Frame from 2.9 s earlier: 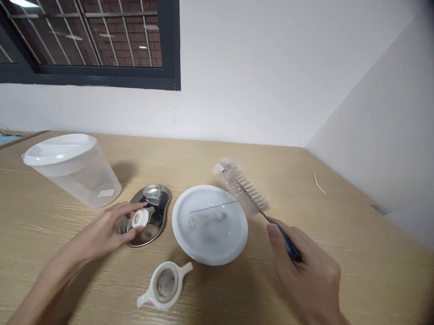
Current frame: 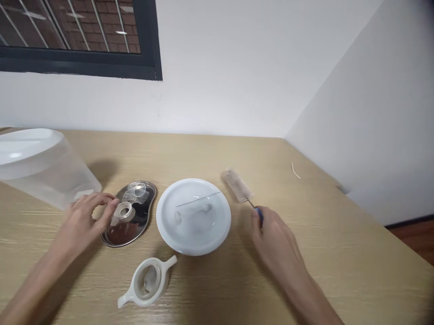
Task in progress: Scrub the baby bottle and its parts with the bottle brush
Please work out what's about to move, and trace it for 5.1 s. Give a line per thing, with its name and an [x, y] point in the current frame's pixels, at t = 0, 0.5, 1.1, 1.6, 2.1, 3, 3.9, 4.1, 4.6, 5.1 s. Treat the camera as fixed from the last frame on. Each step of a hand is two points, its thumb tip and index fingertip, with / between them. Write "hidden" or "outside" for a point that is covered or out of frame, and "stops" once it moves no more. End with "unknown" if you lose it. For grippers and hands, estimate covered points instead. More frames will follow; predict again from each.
bottle brush with blue handle: [247, 199] [233, 216] stops
thin wire straw brush: [199, 199] [199, 199] [199, 199] [206, 179] [242, 127] [210, 163] [188, 169] [188, 174] [177, 178] [180, 179]
clear nipple with straw: [190, 214] [190, 214] [190, 214] [186, 207] [175, 194] [181, 201] [185, 199] [187, 198] [177, 185] [178, 199]
right hand: [254, 213]/[253, 217] [239, 224]/[243, 232] [231, 189]/[224, 189] [233, 169]/[231, 177] [288, 108]/[291, 120] [301, 97]/[307, 112] [196, 128]/[196, 134] [191, 136]/[190, 141] [177, 159]/[180, 167] [191, 134]/[187, 147]

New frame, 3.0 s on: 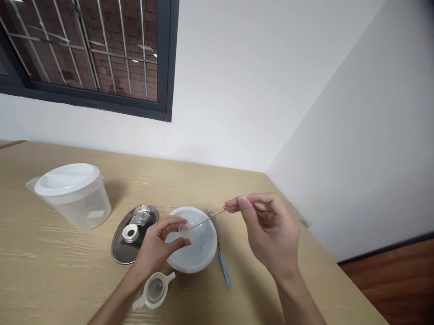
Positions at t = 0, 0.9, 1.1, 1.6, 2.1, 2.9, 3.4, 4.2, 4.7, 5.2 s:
thin wire straw brush: [207, 219] [194, 214] [193, 215] [185, 215] [189, 219] [204, 211] [190, 218] [195, 216] [205, 218] [192, 218]
clear nipple with straw: [184, 229] [188, 228] [189, 228] [185, 219] [183, 228] [182, 230] [183, 229] [186, 229] [181, 232] [182, 231]
left hand: [190, 240]/[186, 222] [193, 235]/[188, 217] [194, 232]/[190, 215] [189, 223]/[183, 207] [188, 234]/[184, 221] [188, 238]/[181, 218] [191, 235]/[183, 219] [189, 236]/[184, 222] [185, 239]/[182, 225] [187, 239]/[183, 224]
right hand: [241, 200]/[245, 204] [202, 196]/[201, 199] [198, 197]/[197, 201] [189, 207]/[190, 212] [199, 199]/[196, 205] [224, 184]/[222, 189] [199, 202]/[197, 206] [207, 196]/[204, 202] [230, 194]/[229, 197] [205, 204]/[203, 206]

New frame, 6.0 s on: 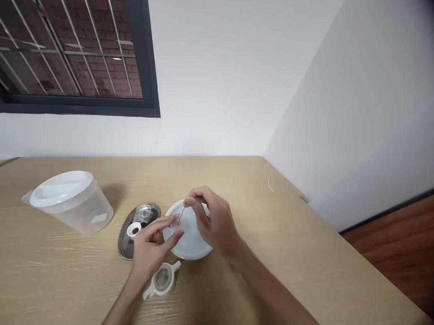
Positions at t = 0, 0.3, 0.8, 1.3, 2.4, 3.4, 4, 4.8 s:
thin wire straw brush: [182, 214] [184, 210] [204, 207] [193, 213] [179, 215] [241, 211] [243, 228] [245, 293]
clear nipple with straw: [176, 225] [176, 224] [180, 225] [179, 226] [168, 229] [147, 228] [148, 231] [149, 236]
left hand: [180, 229]/[177, 217] [182, 230]/[178, 217] [183, 230]/[178, 216] [185, 233]/[179, 218] [174, 236]/[170, 220] [152, 213]/[145, 213] [158, 213]/[157, 212] [126, 281]/[130, 278]
right hand: [191, 199]/[189, 203] [196, 191]/[193, 195] [233, 182]/[231, 184] [212, 190]/[210, 193] [193, 197]/[191, 201] [277, 197]/[276, 200] [281, 224]/[279, 225] [299, 315]/[290, 307]

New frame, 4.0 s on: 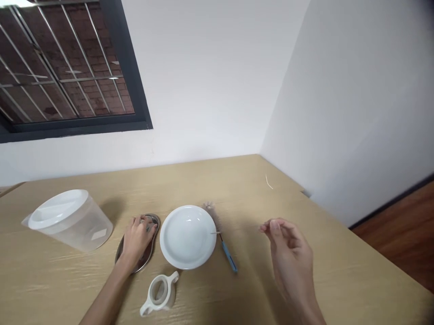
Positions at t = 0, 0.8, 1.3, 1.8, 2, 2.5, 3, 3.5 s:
baby bottle with white handles: [160, 292] [160, 292] [161, 292] [159, 298] [166, 319] [171, 306] [175, 289] [162, 263]
thin wire straw brush: [237, 231] [242, 289] [221, 283] [224, 279] [225, 280] stops
left hand: [155, 224]/[154, 224] [121, 299]/[128, 296] [169, 308]/[159, 270] [164, 321]/[156, 271] outside/[163, 277] outside/[164, 276] [172, 301]/[166, 272] [164, 275]/[158, 245]
right hand: [271, 224]/[272, 224] [301, 321]/[295, 314] [256, 292]/[254, 294] [252, 295]/[248, 290] outside/[208, 285] outside/[180, 280] [171, 315]/[179, 276] [228, 245]/[236, 253]

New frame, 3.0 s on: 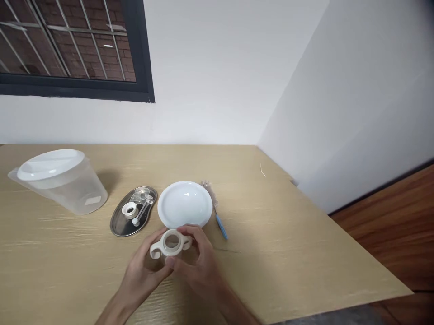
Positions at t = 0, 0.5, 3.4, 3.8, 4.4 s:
bottle brush with blue handle: [214, 208] [214, 208] hidden hidden [202, 226]
baby bottle with white handles: [172, 245] [160, 223] [144, 224] [145, 224] [148, 231]
left hand: [168, 255]/[163, 232] [161, 233]/[157, 207] [142, 231]/[143, 209] [141, 231]/[142, 211] [134, 237]/[145, 219]
right hand: [169, 262]/[177, 233] [222, 214]/[228, 221] unknown

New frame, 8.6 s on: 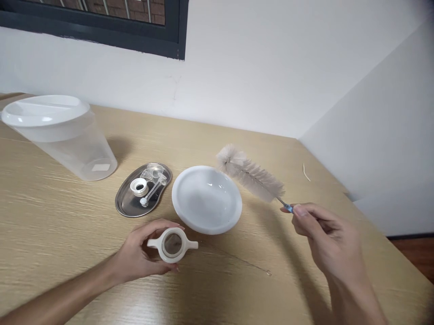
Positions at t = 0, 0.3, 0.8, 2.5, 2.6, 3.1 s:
bottle brush with blue handle: [270, 190] [263, 212] [226, 233] hidden [215, 249] [211, 239]
baby bottle with white handles: [172, 246] [155, 241] [148, 229] [153, 239] [155, 242] [151, 237]
left hand: [175, 267]/[178, 230] [160, 250]/[165, 221] [152, 233]/[157, 211] [146, 237]/[168, 226] [148, 240]/[170, 228] [145, 234]/[165, 220]
right hand: [295, 211]/[289, 217] [281, 222]/[278, 225] [248, 237]/[247, 240] unknown

